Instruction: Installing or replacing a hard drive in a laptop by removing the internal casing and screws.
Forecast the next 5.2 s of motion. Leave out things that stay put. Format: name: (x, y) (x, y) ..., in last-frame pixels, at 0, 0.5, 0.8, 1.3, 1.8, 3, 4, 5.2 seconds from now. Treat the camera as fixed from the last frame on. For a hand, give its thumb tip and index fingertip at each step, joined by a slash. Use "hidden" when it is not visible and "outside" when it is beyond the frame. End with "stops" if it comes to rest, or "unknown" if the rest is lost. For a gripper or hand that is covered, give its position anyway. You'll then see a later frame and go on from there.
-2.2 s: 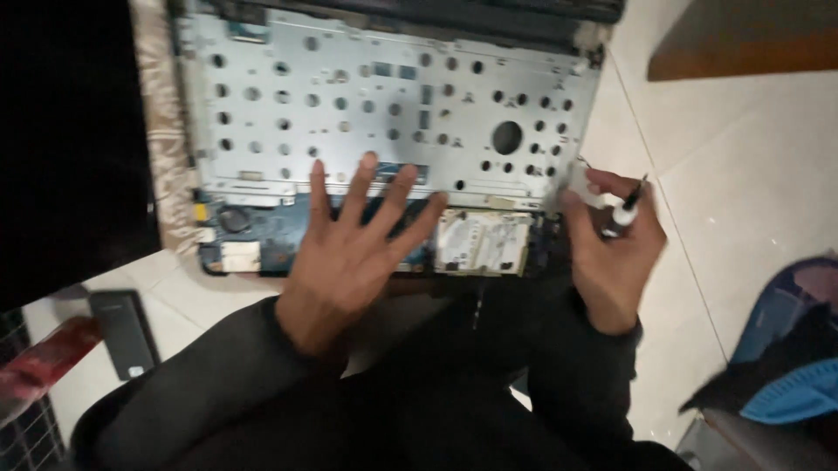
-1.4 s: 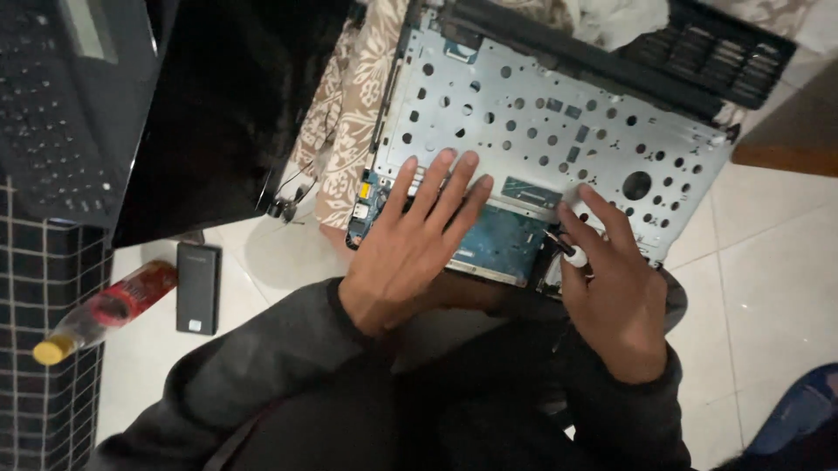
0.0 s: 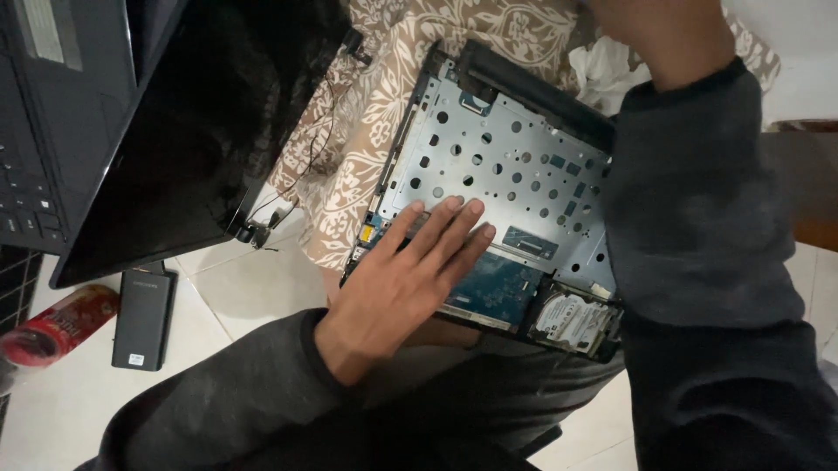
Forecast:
black and white precision screwdriver: hidden (654, 64) (578, 407) (534, 397) (531, 376) (514, 273) (530, 278) (539, 284)
left hand: (477, 335)/(489, 222) (443, 329)/(454, 200) (489, 420)/(513, 414) (484, 404)/(493, 394) (403, 343)/(412, 333) (408, 267)/(422, 256) (360, 231)/(365, 230) (384, 258)/(391, 254)

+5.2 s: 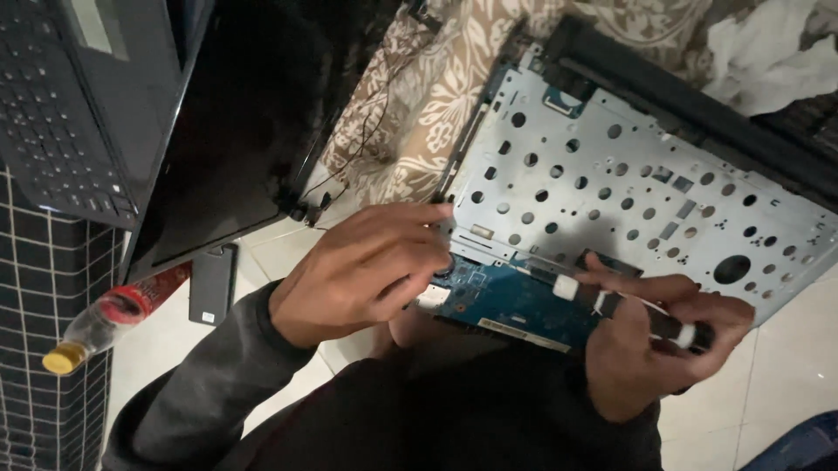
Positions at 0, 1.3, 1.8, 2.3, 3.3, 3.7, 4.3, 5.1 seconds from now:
black and white precision screwdriver: (618, 307) (808, 352) (807, 353) (822, 359) outside (770, 430) outside (752, 291)
left hand: (431, 266)/(440, 265) (282, 207)/(296, 181) (200, 161)/(205, 137) (522, 343)/(550, 342) (758, 465)/(778, 437) (739, 310)/(817, 261) (712, 290)/(784, 240) (737, 290)/(805, 223)
right hand: (638, 296)/(689, 308) (743, 321)/(747, 321) (742, 320)/(748, 327) (764, 325)/(768, 330) (662, 415)/(685, 422) (720, 379)/(743, 387) (816, 292)/(837, 287) (733, 297)/(739, 259)

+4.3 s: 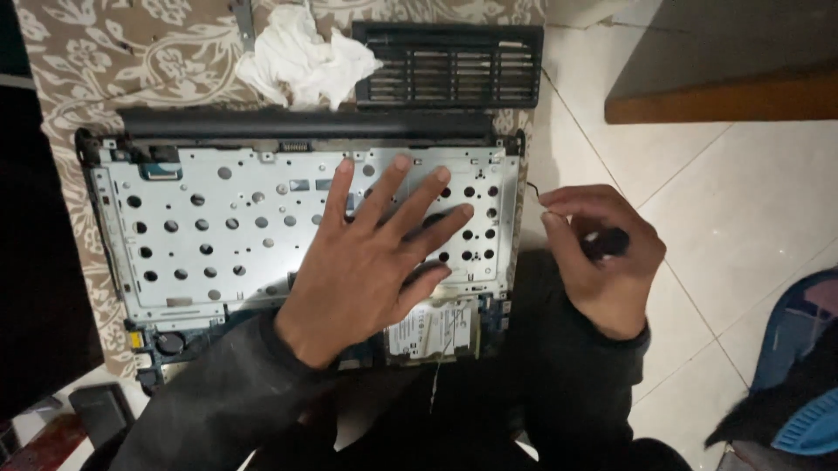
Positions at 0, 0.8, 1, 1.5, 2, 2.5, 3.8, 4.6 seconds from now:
black and white precision screwdriver: (604, 245) (531, 241) (540, 237) (539, 208) (133, 112) (140, 147) (167, 159) (120, 200)
left hand: (445, 271)/(467, 204) (417, 273)/(428, 196) (319, 270)/(249, 171) (220, 288)/(155, 201) (214, 290)/(155, 203) (211, 290)/(158, 204) (205, 293)/(159, 207) (223, 291)/(161, 209)
right hand: (550, 225)/(554, 215) (523, 253)/(507, 219) (528, 250)/(510, 219) (510, 204)/(480, 160) (118, 136)/(75, 116) (135, 144)/(94, 154) (162, 156)/(128, 165) (97, 156)/(77, 162)

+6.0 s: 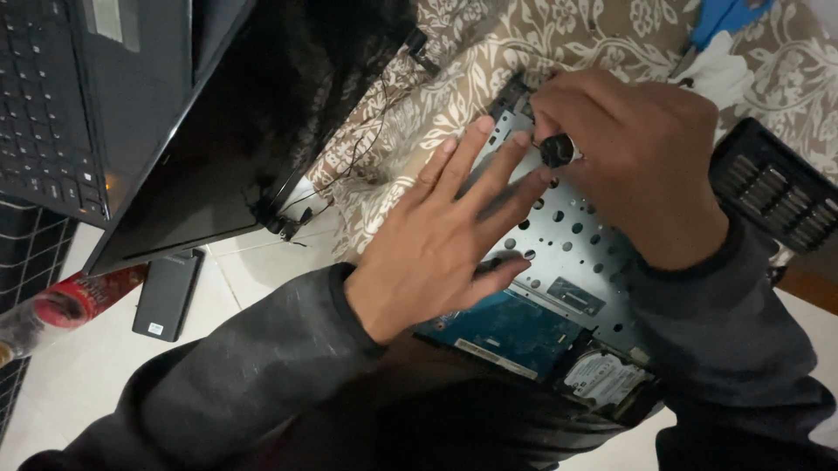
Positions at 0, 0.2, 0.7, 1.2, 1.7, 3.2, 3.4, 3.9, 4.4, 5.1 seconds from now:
black and white precision screwdriver: (558, 150) (552, 156) (562, 156) (586, 139) (576, 150) (706, 210) (795, 318) outside (669, 462) outside
left hand: (527, 261)/(542, 170) (524, 263)/(539, 173) (521, 265)/(541, 173) (518, 263)/(539, 169) (525, 263)/(540, 173) (568, 241)/(587, 235) (617, 328)/(644, 339) (660, 424)/(658, 465) outside outside
right hand: (542, 126)/(550, 118) (560, 119)/(543, 108) (569, 139)/(542, 112) (549, 111)/(544, 99) (554, 119)/(531, 104) (603, 206)/(607, 203) (656, 334)/(643, 319) outside/(776, 373) outside/(690, 459) outside

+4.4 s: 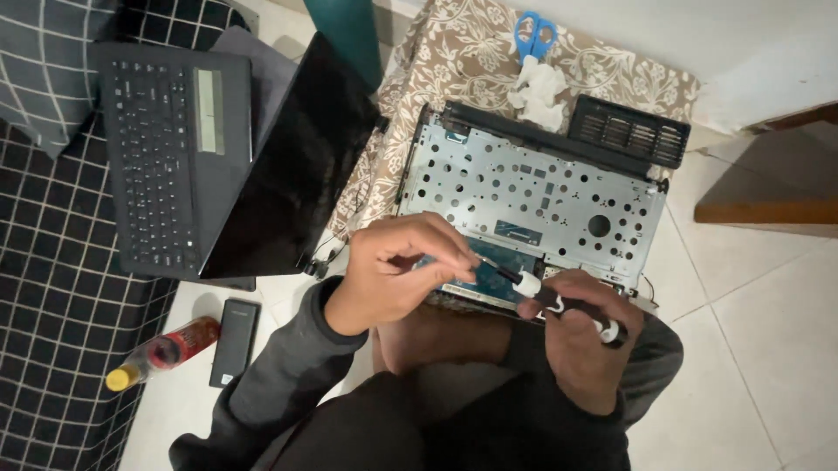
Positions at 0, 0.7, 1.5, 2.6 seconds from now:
black and white precision screwdriver: (557, 300) (565, 329) (545, 349) (478, 337)
tiny metal screw: (471, 259) (479, 301) (457, 326) hidden
left hand: (467, 272)/(457, 268) (466, 304)/(443, 279) (448, 337)/(414, 330) (414, 317)/(384, 303)
right hand: (561, 313)/(567, 292) (568, 336)/(562, 323) (544, 364)/(541, 342) (465, 347)/(424, 308)

